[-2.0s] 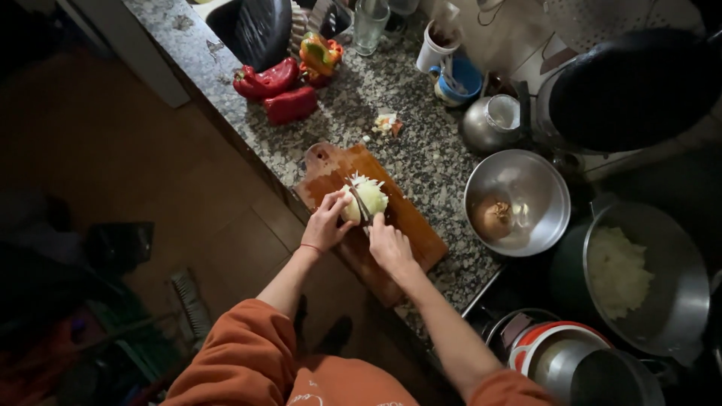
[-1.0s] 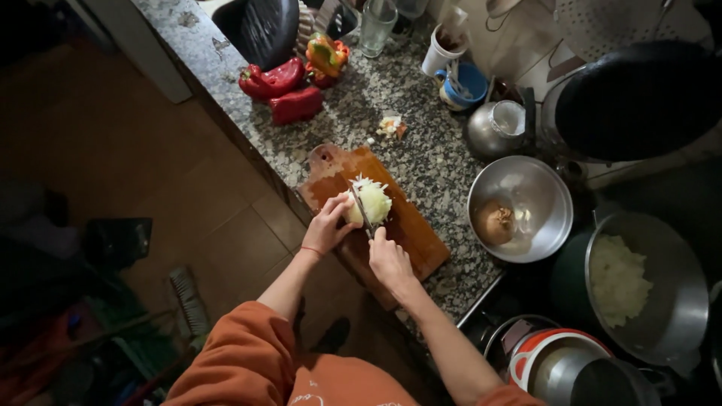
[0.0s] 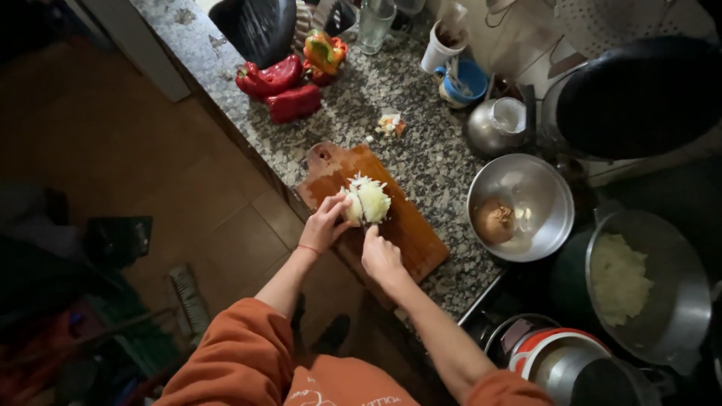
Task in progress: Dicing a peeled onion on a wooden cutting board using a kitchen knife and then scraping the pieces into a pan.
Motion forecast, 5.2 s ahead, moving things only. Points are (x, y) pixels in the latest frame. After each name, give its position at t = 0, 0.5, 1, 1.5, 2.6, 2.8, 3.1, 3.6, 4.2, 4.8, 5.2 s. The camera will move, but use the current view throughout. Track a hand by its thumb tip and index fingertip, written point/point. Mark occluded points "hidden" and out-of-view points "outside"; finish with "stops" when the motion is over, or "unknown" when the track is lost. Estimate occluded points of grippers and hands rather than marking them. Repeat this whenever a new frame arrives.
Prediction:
kitchen knife: (363, 215) (365, 214) (364, 215) (360, 226) (358, 219) (355, 214) (362, 225) (357, 215) (357, 220) (354, 220) (361, 233)
right hand: (373, 245)/(376, 234) (366, 243)/(370, 234) (367, 245)/(370, 235) (358, 251)/(368, 248) (361, 241)/(372, 241) (355, 231)/(365, 231) (365, 248)/(375, 250) (356, 230)/(366, 230) (356, 238)/(367, 237) (355, 239)/(366, 240) (365, 255)/(376, 255)

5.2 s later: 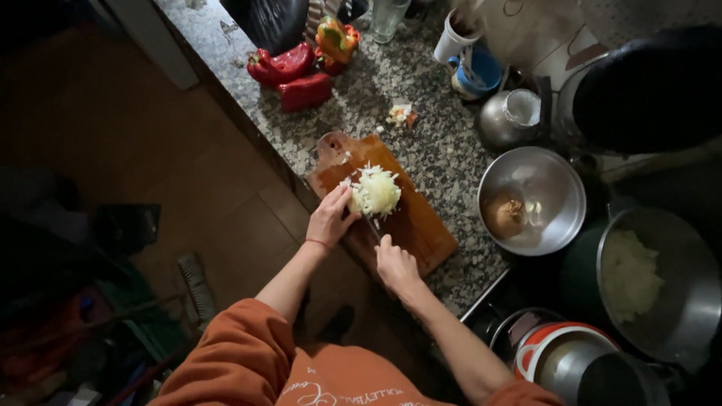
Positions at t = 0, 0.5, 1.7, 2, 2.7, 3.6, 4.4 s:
kitchen knife: (372, 226) (363, 214) (371, 216) (367, 217) (362, 215) (360, 214) (366, 220)
left hand: (358, 215)/(349, 188) (356, 216)/(350, 191) (357, 217)/(349, 195) (357, 216)/(351, 195) (358, 217)/(352, 200) (354, 212)/(350, 197) (354, 213)/(354, 202)
right hand: (376, 248)/(387, 248) (367, 235)/(377, 235) (374, 242)/(385, 240) (371, 239)/(382, 234) stops

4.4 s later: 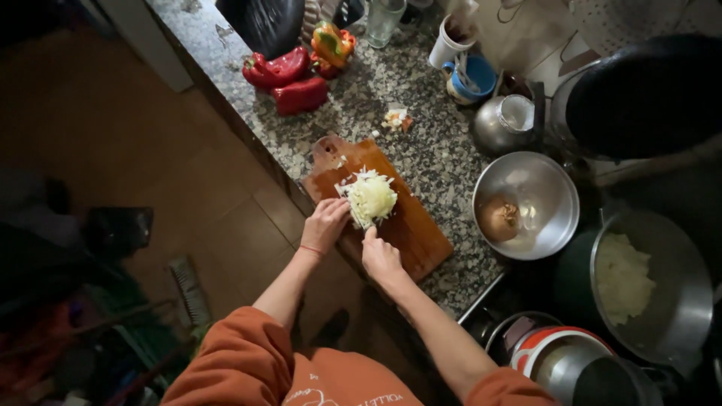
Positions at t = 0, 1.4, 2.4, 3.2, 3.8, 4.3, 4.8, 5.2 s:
kitchen knife: (360, 222) (367, 235) (377, 231) (389, 223) (399, 215) (403, 204) (371, 210) (361, 218)
small onion end piece: hidden hidden hidden hidden (352, 191) (401, 116) (391, 114) (391, 114)
left hand: (348, 215)/(348, 204) (353, 219)/(345, 210) (346, 217)/(341, 212) (349, 228)/(347, 219) (362, 194)/(359, 194) (406, 124)/(391, 120) (349, 194)/(337, 185) (335, 207)/(336, 204)
right hand: (362, 240)/(371, 235) (374, 253)/(385, 251) (386, 254)/(398, 254) (397, 251)/(409, 252) (403, 238)/(414, 241) (405, 225)/(415, 225) (379, 231)/(390, 232) (366, 238)/(378, 239)

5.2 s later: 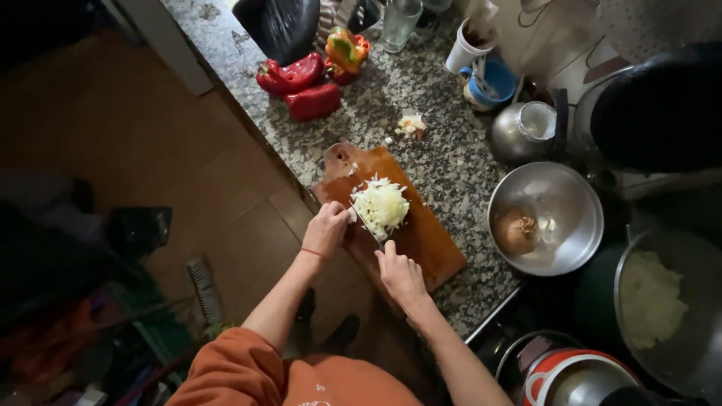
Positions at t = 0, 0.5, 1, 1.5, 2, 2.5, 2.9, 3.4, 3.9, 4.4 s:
kitchen knife: (371, 232) (368, 232) (368, 234) (372, 239) (365, 234) (366, 237) (388, 220) (402, 233) (388, 246) (383, 255)
left hand: (346, 219)/(347, 217) (343, 223)/(346, 223) (352, 221)/(349, 221) (349, 218)/(347, 218) (344, 219)/(346, 221) (351, 216)/(348, 218) (362, 231)/(389, 226) (373, 234)/(382, 196) (353, 228)/(356, 204) (352, 229)/(352, 227)
right hand: (376, 253)/(388, 254) (371, 249)/(382, 246) (373, 255)/(383, 255) (381, 264)/(391, 263) (370, 258)/(381, 258) (370, 257)/(381, 256) (387, 243)/(389, 248) (410, 253)/(416, 261) (400, 265)/(410, 270) (393, 273)/(403, 279)

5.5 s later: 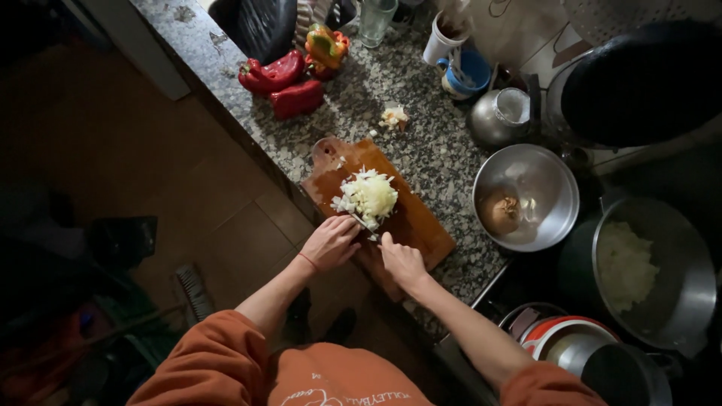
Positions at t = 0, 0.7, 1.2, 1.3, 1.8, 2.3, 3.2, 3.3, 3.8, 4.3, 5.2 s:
kitchen knife: (369, 230) (380, 217) (405, 225) (404, 237) (397, 247) (396, 274) (494, 290) (546, 305) outside (700, 363) (703, 375)
wooden cutting board: (379, 220) (379, 220) (379, 220) (379, 220) (375, 210) (365, 230) (448, 229) (492, 239) (702, 364) (717, 380) outside
peeled white onion: (368, 196) (368, 196) (368, 196) (368, 196) (361, 191) (354, 215) (451, 214) (508, 228) outside (714, 331) outside
left hand: (358, 246)/(360, 226) (364, 234)/(380, 221) (354, 206)/(370, 188) (361, 208)/(373, 188) (333, 173)/(314, 149) (310, 191)/(294, 183) (378, 179)/(398, 182) (422, 185)/(441, 188) (628, 275)/(636, 279) (652, 293)/(656, 304) (676, 298)/(671, 305)
right hand: (379, 245)/(389, 245) (390, 242)/(395, 250) (409, 244)/(414, 241) (410, 254)/(414, 250) (393, 273)/(403, 273) (389, 288)/(398, 291) (479, 327)/(476, 328) (534, 348)/(539, 347) outside outside outside

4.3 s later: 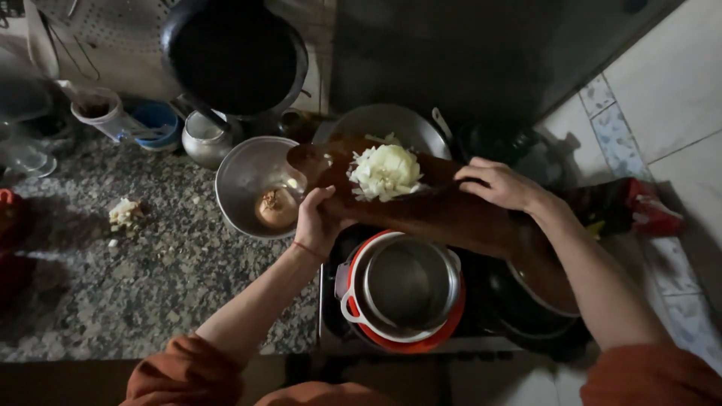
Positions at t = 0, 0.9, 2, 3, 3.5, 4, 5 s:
kitchen knife: (434, 187) (427, 198) (423, 198) (376, 187) (457, 181) (455, 172) (468, 169)
wooden cutting board: (412, 201) (416, 199) (403, 200) (406, 200) (401, 204) (395, 203) (362, 212)
peeled white onion: (385, 171) (388, 151) (395, 147) stops
left hand: (328, 186)/(347, 187) (338, 176)/(361, 177) (324, 177)/(353, 179) (329, 181)/(356, 182) (315, 180)/(343, 178) (301, 181)/(327, 176) (258, 206)/(282, 189)
right hand: (464, 187)/(458, 181) (456, 206)/(452, 199) (448, 210)/(446, 203) (390, 202)/(399, 198) (469, 188)/(471, 183) (463, 178)/(467, 174) (473, 172)/(469, 163)

